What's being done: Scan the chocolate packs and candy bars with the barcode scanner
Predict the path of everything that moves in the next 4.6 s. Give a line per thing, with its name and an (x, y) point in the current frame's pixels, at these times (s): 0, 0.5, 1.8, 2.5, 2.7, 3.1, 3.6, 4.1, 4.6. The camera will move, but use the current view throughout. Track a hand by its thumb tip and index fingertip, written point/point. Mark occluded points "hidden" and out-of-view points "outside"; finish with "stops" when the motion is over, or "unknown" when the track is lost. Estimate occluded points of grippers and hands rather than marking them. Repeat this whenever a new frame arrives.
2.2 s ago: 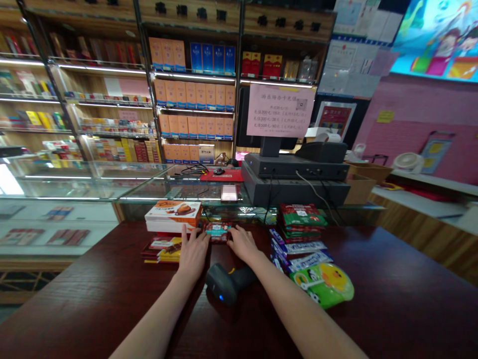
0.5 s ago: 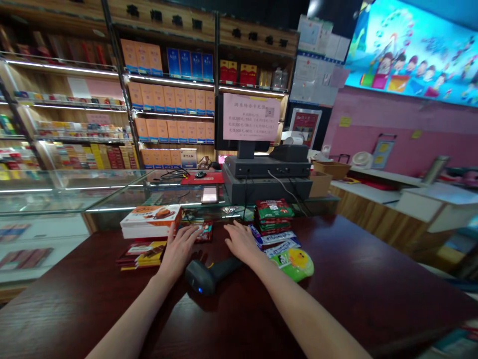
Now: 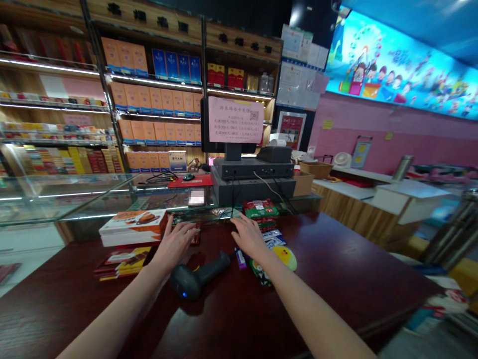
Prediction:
green and brown chocolate pack: (260, 207) (260, 207) (260, 208) (251, 214) (241, 215) (218, 214) (200, 217) (200, 220) (201, 228)
left hand: (191, 238)/(200, 231) (216, 227)/(226, 222) (255, 222)/(250, 211) (243, 230)/(244, 219) (231, 231)/(232, 219) (203, 234)/(207, 218) (186, 238)/(188, 222) (182, 241)/(186, 226) (179, 242)/(187, 235)
right hand: (234, 232)/(228, 220) (256, 224)/(251, 213) (270, 215)/(270, 208) (261, 222)/(259, 213) (251, 224)/(250, 213) (231, 231)/(228, 214) (220, 237)/(213, 217) (222, 234)/(213, 221) (223, 234)/(215, 227)

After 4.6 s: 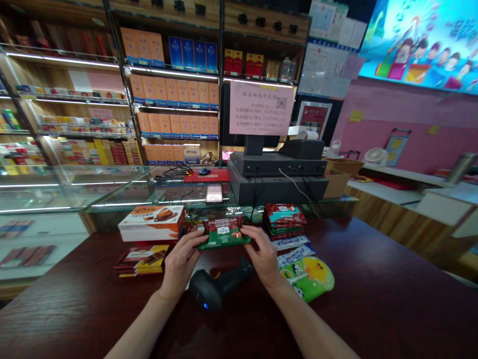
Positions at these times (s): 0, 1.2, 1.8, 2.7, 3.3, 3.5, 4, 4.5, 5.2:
green and brown chocolate pack: (223, 232) (219, 241) (221, 236) (216, 241) (208, 237) (204, 234) (198, 231) (195, 231) (192, 230)
black handheld barcode scanner: (214, 287) (214, 287) (214, 287) (214, 287) (214, 287) (214, 287) (212, 288) (211, 287) (223, 255)
left hand: (199, 246)/(207, 238) (202, 233)/(195, 219) (211, 255)/(208, 219) (203, 252)/(208, 223) (197, 248)/(199, 222) (192, 246)/(195, 220) (187, 244)/(187, 218) (185, 243)/(184, 216) (182, 242)/(182, 216)
right hand: (247, 239)/(239, 232) (236, 235)/(238, 234) (239, 229)/(242, 229) (232, 235)/(234, 230) (231, 240)/(229, 225) (231, 247)/(225, 233) (231, 298)/(214, 264) (231, 293)/(212, 267) (235, 270)/(226, 235)

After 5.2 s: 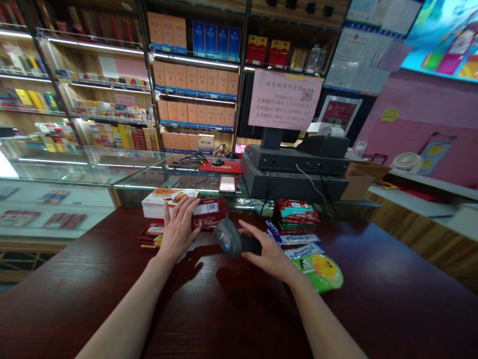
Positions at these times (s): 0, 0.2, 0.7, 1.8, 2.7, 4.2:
green and brown chocolate pack: (207, 213) (207, 214) (207, 214) (213, 216) (229, 225) (229, 221)
black handheld barcode scanner: (235, 239) (234, 240) (236, 239) (218, 270) stops
left hand: (197, 224)/(199, 200) (196, 224)/(199, 200) (195, 223)/(199, 201) (203, 225)/(206, 203) (213, 233)/(220, 209) (208, 220)/(207, 221)
right hand: (245, 255)/(239, 222) (244, 255)/(239, 222) (245, 254)/(240, 222) (237, 253)/(228, 237) (241, 229)/(243, 227) (247, 226)/(246, 230)

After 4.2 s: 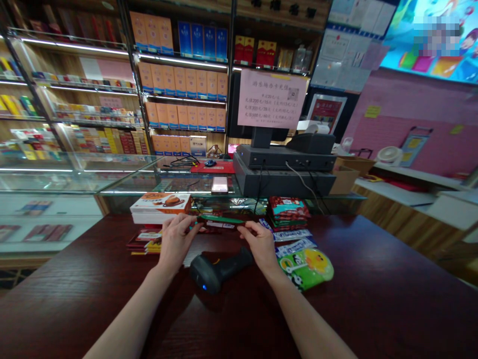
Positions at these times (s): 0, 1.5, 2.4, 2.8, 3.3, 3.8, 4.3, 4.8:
green and brown chocolate pack: (221, 222) (215, 215) (209, 221) stops
left hand: (199, 223)/(199, 223) (200, 228)/(203, 209) (194, 228)/(199, 223) (196, 229)/(204, 221) (196, 229)/(202, 227) (197, 229)/(202, 226) stops
right hand: (240, 226)/(238, 230) (232, 231)/(230, 212) (221, 232)/(218, 219) (221, 231)/(217, 221) (220, 229)/(217, 221) (221, 227)/(218, 221) (221, 228)/(219, 222) (227, 229)/(223, 221)

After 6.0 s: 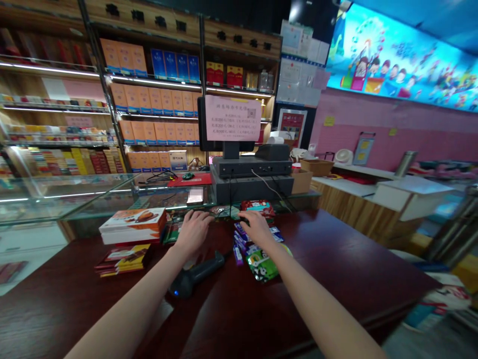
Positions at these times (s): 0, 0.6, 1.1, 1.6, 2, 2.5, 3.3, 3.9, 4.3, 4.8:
teal and brown chocolate pack: (257, 207) (257, 207) (257, 207) (257, 208) (257, 210) (254, 215) (226, 217) (200, 217) (191, 221) (192, 222)
left hand: (207, 224)/(215, 220) (231, 224)/(237, 211) (239, 225)/(246, 208) (240, 227)/(248, 210) (239, 230)/(247, 214) (238, 233)/(245, 220) (210, 231)/(219, 220) (183, 229)/(191, 219) (175, 237)/(179, 225) (178, 242)/(182, 229)
right hand: (242, 222)/(236, 215) (256, 218)/(251, 210) (260, 216)/(262, 207) (261, 215)/(264, 205) (260, 219)/(262, 209) unknown

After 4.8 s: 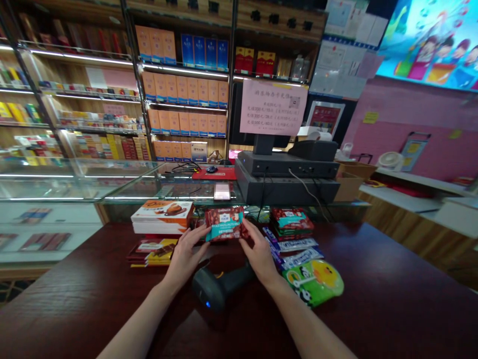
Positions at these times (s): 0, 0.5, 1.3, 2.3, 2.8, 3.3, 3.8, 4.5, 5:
teal and brown chocolate pack: (224, 223) (225, 224) (223, 233) (221, 240) (219, 238) (221, 230) (218, 230) (216, 233) (214, 234)
left hand: (207, 243)/(211, 229) (208, 242)/(211, 229) (200, 240)/(205, 235) (205, 235)/(200, 225) (204, 234)/(207, 228) (210, 250)/(208, 219) (208, 243)/(202, 216) (205, 246)/(209, 219) (203, 247)/(210, 221)
right hand: (243, 238)/(240, 218) (244, 238)/(242, 218) (248, 237)/(240, 233) (241, 235)/(241, 227) (238, 237)/(233, 230) (237, 245)/(235, 220) (234, 245)/(233, 221) (232, 248)/(228, 224) (232, 248)/(228, 225)

